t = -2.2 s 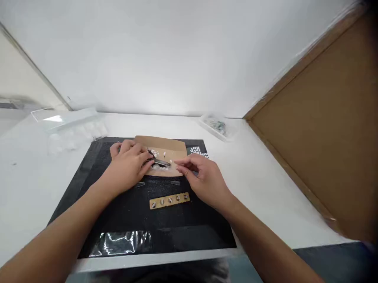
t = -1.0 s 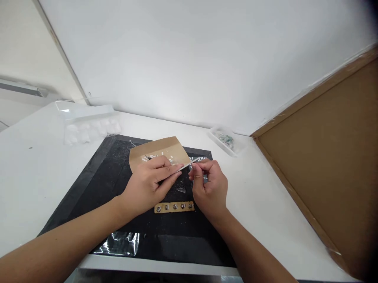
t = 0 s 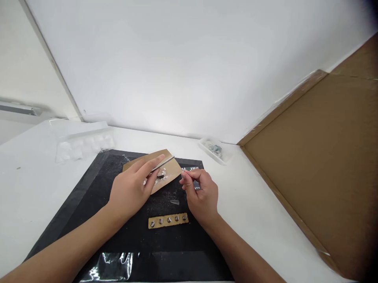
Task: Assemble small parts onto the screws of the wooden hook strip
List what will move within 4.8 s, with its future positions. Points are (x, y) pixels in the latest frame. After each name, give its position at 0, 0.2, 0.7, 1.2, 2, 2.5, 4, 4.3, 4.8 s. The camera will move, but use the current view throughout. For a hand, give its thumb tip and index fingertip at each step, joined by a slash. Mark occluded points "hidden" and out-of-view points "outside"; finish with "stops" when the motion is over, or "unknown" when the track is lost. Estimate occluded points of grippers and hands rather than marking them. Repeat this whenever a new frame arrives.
black nail file: (159, 166) (155, 165) (152, 173) stops
clear nail tip: (182, 172) (179, 175) (173, 181) (176, 189) (174, 196) (175, 201) (155, 225) (154, 224) (152, 227)
left hand: (157, 170)/(162, 158) (153, 169)/(156, 164) (172, 183)/(176, 186) (176, 185)/(179, 185) (179, 195)/(174, 196) (167, 179)/(164, 185) (158, 171)/(155, 176) stops
right hand: (184, 173)/(183, 177) (182, 175)/(183, 179) (177, 182)/(183, 189) (175, 189)/(183, 198) (169, 203)/(175, 191) (165, 211)/(172, 198) (137, 239)/(157, 220) (137, 238)/(158, 221) (146, 234)/(154, 226)

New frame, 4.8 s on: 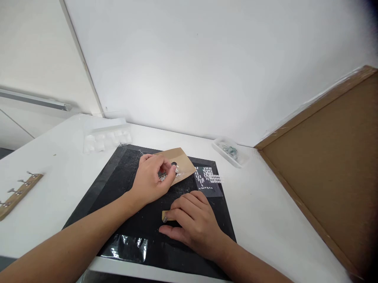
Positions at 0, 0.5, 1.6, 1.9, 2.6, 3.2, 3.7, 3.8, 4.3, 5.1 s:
black nail file: (169, 167) (169, 167) (169, 167) (169, 167) (169, 167) (164, 170) (168, 168) (169, 168) (181, 166) (187, 172)
clear nail tip: hidden hidden (151, 195) hidden hidden (195, 166) (199, 164) (197, 164) (191, 171) (186, 173)
left hand: (173, 166)/(170, 171) (173, 166)/(170, 171) (160, 155)/(154, 150) (150, 147)/(145, 143) (147, 144)/(145, 141) (171, 171)/(169, 169) (166, 171)/(164, 170) (165, 169)/(164, 170) (178, 169)/(180, 169) (186, 177)/(181, 182)
right hand: (161, 224)/(168, 218) (170, 217)/(175, 230) (167, 224)/(168, 220) (161, 202)/(153, 202) (151, 197)/(156, 196) (197, 164)/(196, 158) (201, 162)/(200, 166) (200, 163)/(200, 167) (196, 170)/(196, 174) (190, 173)/(190, 181)

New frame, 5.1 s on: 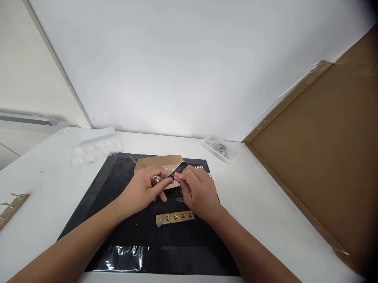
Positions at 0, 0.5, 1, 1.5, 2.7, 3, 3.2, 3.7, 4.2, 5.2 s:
black nail file: (171, 175) (168, 174) (169, 174) (168, 172) (164, 168) (162, 166) (157, 165) (162, 175) (161, 173) (155, 167)
clear nail tip: (174, 175) (176, 169) (178, 166) (176, 166) (182, 165) (181, 166) (179, 168) (179, 169) (181, 169) (175, 182)
left hand: (174, 179)/(171, 184) (172, 176)/(169, 182) (171, 175)/(168, 183) (171, 174)/(168, 180) (167, 172)/(169, 162) (164, 170)/(166, 160) (159, 167)/(162, 157) (162, 172)/(168, 166) (167, 186)/(167, 184) (173, 181)/(175, 179)
right hand: (178, 174)/(179, 183) (178, 170)/(180, 181) (179, 168)/(180, 178) (178, 169)/(180, 178) (185, 167)/(185, 167) (184, 168)/(182, 168) (181, 169)/(183, 172) (182, 170)/(184, 174) (184, 170)/(186, 174) (176, 183)/(185, 193)

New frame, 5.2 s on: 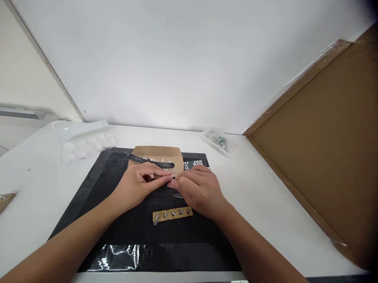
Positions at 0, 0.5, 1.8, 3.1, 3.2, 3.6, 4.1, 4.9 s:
clear nail tip: (171, 179) (170, 183) (166, 216) (165, 217) (165, 216) (166, 215) (165, 218) (184, 186)
left hand: (169, 177)/(171, 175) (173, 178)/(170, 169) (164, 176)/(162, 175) (168, 182)/(168, 181) (168, 182)/(168, 181) (168, 181)/(168, 181) (167, 181)/(167, 181) (169, 192)/(170, 195)
right hand: (173, 180)/(182, 191) (171, 184)/(181, 194) (162, 227)/(170, 210) (162, 223)/(167, 209) (162, 223)/(167, 209) (162, 223)/(169, 210) (162, 227)/(169, 214) (179, 192)/(184, 182)

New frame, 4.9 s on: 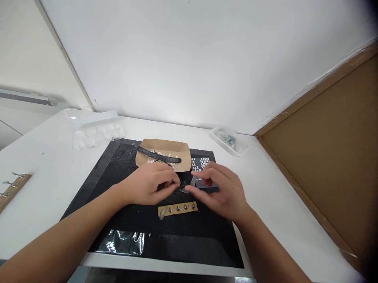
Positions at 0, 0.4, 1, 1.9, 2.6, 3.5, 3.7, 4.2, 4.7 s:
wooden strip with five metal studs: (178, 209) (178, 209) (178, 203) (180, 197) (182, 196) (178, 196) stops
clear nail tip: (193, 181) (196, 173) (189, 179) (189, 175) (188, 176) (177, 197) (177, 196) stops
left hand: (177, 186)/(178, 188) (175, 224)/(168, 208) (178, 199)/(168, 200) (178, 191)/(173, 194) (180, 190)/(175, 195) (177, 197)/(169, 192) (168, 194)/(164, 194) (176, 196)/(173, 198) (178, 196)/(173, 201)
right hand: (188, 186)/(193, 177) (192, 176)/(196, 169) (185, 183)/(189, 176) (185, 180)/(189, 172) (185, 180)/(189, 173) (172, 205)/(181, 193) (174, 199)/(182, 194) (171, 197)/(183, 196) (171, 197)/(180, 194)

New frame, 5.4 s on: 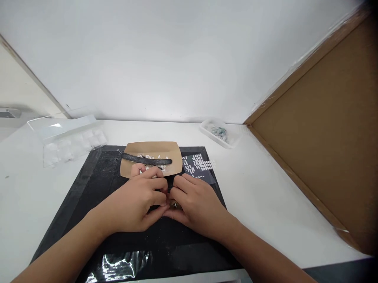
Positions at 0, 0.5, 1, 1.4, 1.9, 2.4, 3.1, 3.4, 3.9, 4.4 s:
wooden strip with five metal studs: (170, 204) (175, 207) (174, 207) (176, 206) (175, 206) (175, 208) stops
left hand: (168, 203)/(161, 213) (167, 205)/(165, 210) (168, 209)/(169, 205) (172, 208)/(164, 210) (171, 207)/(165, 209) (167, 210)/(166, 203) (172, 200)/(176, 198) (172, 199)/(179, 198) (175, 201)/(178, 204) (172, 196)/(181, 194)
right hand: (161, 210)/(174, 201) (178, 189)/(183, 188) (178, 197)/(177, 193) (178, 197)/(177, 193) (179, 194)/(180, 195) (180, 189)/(181, 191) (178, 192)/(174, 189) (179, 200)/(177, 188) (172, 209)/(173, 194) (169, 208)/(171, 188)

